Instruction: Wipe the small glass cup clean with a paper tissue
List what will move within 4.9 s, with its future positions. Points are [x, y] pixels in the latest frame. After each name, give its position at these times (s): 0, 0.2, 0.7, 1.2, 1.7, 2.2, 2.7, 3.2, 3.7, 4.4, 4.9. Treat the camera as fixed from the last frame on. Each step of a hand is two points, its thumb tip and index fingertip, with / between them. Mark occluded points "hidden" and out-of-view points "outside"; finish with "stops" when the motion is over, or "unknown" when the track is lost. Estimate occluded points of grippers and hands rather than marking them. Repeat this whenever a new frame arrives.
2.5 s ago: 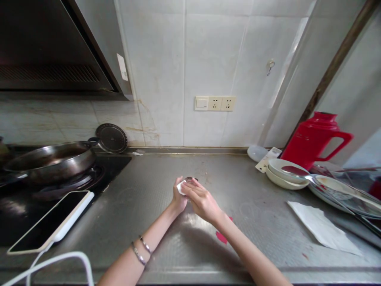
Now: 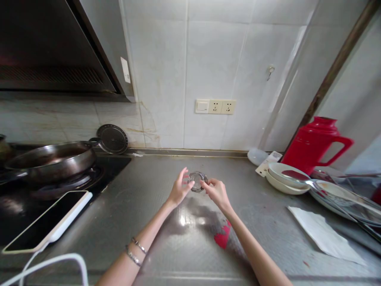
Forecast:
small glass cup: [197, 182] [199, 182] [195, 184] [193, 185] [192, 187] [191, 184] [194, 192] [195, 194] [194, 193] [191, 189] [190, 187]
small folded white tissue: hidden hidden hidden hidden [195, 187] [192, 190] [198, 182] [198, 184] [195, 191] [190, 191] [189, 180]
left hand: [193, 182]/[188, 169] [201, 198]/[192, 173] [201, 197]/[192, 176] [198, 194]/[191, 178] [197, 196]/[189, 180] [197, 193]/[188, 177] [198, 205]/[195, 180] [201, 208]/[197, 184] [201, 205]/[196, 185] [199, 200]/[192, 181] [196, 199]/[191, 181]
right hand: [201, 181]/[206, 190] [199, 184]/[205, 190] [195, 188]/[202, 192] [219, 183]/[217, 173] [202, 190]/[195, 192] [202, 192]/[194, 192] [202, 186]/[194, 181] [202, 189]/[194, 185] [201, 194]/[191, 188] [198, 193]/[187, 187] [195, 186]/[187, 181]

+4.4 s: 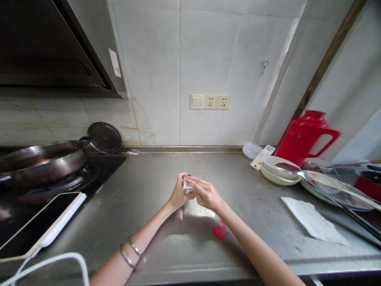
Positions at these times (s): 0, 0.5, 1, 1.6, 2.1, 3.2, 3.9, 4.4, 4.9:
small folded white tissue: [188, 188] [186, 176] [184, 186] [192, 173] [186, 185] [190, 174] [199, 168] [194, 170] [195, 170]
left hand: [196, 195]/[189, 177] [193, 195]/[188, 177] [192, 190]/[185, 178] [195, 197]/[191, 177] [196, 192]/[190, 179] [194, 187]/[190, 178] [196, 190]/[189, 176] [196, 190]/[187, 172] [196, 195]/[182, 166]
right hand: [195, 188]/[184, 184] [192, 182]/[184, 178] [191, 191]/[181, 185] [195, 174]/[190, 176] [192, 187]/[182, 181] [195, 179]/[188, 174] [205, 166]/[199, 170] [192, 186]/[188, 173] [192, 182]/[189, 174]

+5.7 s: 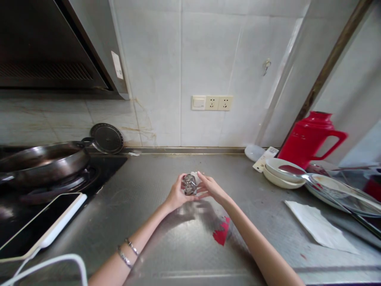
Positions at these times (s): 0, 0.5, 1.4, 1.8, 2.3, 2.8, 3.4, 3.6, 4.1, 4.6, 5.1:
small folded white tissue: [195, 175] [195, 173] [197, 174] [193, 175] [198, 172] [193, 174] [193, 172] [188, 179] [189, 186] [193, 176] [199, 175]
left hand: [198, 199]/[188, 176] [200, 203]/[193, 180] [200, 199]/[193, 178] [200, 202]/[194, 178] [200, 199]/[194, 180] [200, 197]/[193, 177] [200, 197]/[192, 180] [199, 198]/[194, 182] [197, 195]/[191, 180] [199, 193]/[194, 182] [198, 191]/[193, 183]
right hand: [196, 174]/[192, 181] [197, 174]/[198, 184] [201, 177]/[195, 182] [196, 177]/[191, 182] [203, 174]/[199, 184] [197, 177]/[191, 176] [198, 177]/[191, 174] [194, 184]/[186, 181] [195, 185]/[187, 183] [198, 179]/[192, 175] [205, 174]/[202, 184]

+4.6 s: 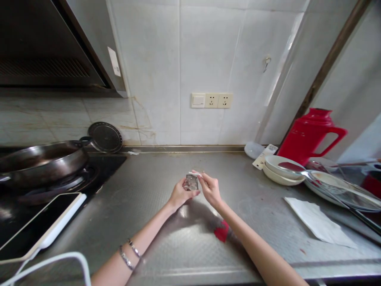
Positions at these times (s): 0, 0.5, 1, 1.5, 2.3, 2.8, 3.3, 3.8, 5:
left hand: [200, 191]/[195, 180] [199, 189]/[193, 181] [199, 187]/[195, 186] [200, 189]/[195, 186] [203, 190]/[198, 189] [196, 181]/[195, 181] [197, 185]/[196, 183] [193, 180]/[195, 184] [197, 194]/[190, 171]
right hand: [198, 176]/[192, 173] [205, 172]/[203, 181] [196, 180]/[188, 178] [202, 172]/[196, 170] [203, 171]/[197, 172] [197, 180]/[188, 177] [200, 174]/[192, 171] [188, 195]/[189, 169] [197, 171]/[191, 176]

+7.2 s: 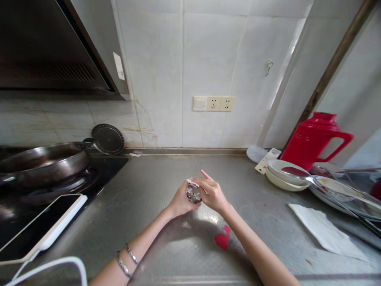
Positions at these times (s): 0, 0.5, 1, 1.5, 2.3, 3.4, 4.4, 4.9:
small glass cup: [193, 193] [191, 185] [193, 191] [190, 186] [189, 187] [190, 187] [191, 189] [189, 186]
small folded white tissue: [192, 183] [183, 195] [194, 177] [184, 191] [189, 183] [193, 180] [189, 182] [186, 192]
left hand: [200, 205]/[197, 184] [197, 199]/[191, 178] [202, 204]/[195, 182] [198, 199]/[191, 179] [198, 197]/[190, 181] [200, 194]/[195, 183] [199, 197]/[195, 185] [197, 195]/[191, 184]
right hand: [200, 187]/[189, 182] [194, 194]/[182, 192] [200, 179]/[193, 180] [194, 196]/[182, 190] [197, 190]/[187, 183] [199, 185]/[192, 180] [198, 187]/[187, 181] [193, 195]/[182, 192]

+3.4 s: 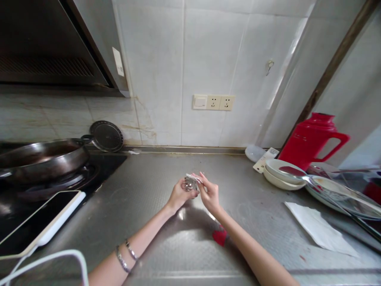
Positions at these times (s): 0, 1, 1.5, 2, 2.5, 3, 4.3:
small folded white tissue: [192, 177] [188, 179] [185, 190] [197, 172] [193, 171] [196, 174] [192, 176]
left hand: [199, 191]/[194, 180] [198, 194]/[194, 183] [196, 193]/[190, 181] [198, 196]/[193, 176] [197, 191]/[191, 174] [197, 203]/[184, 166] [200, 202]/[194, 178]
right hand: [198, 182]/[191, 177] [197, 184]/[186, 179] [192, 192]/[181, 190] [201, 172]/[195, 172] [193, 184]/[190, 171] [193, 179]/[189, 178] [198, 178]/[191, 179]

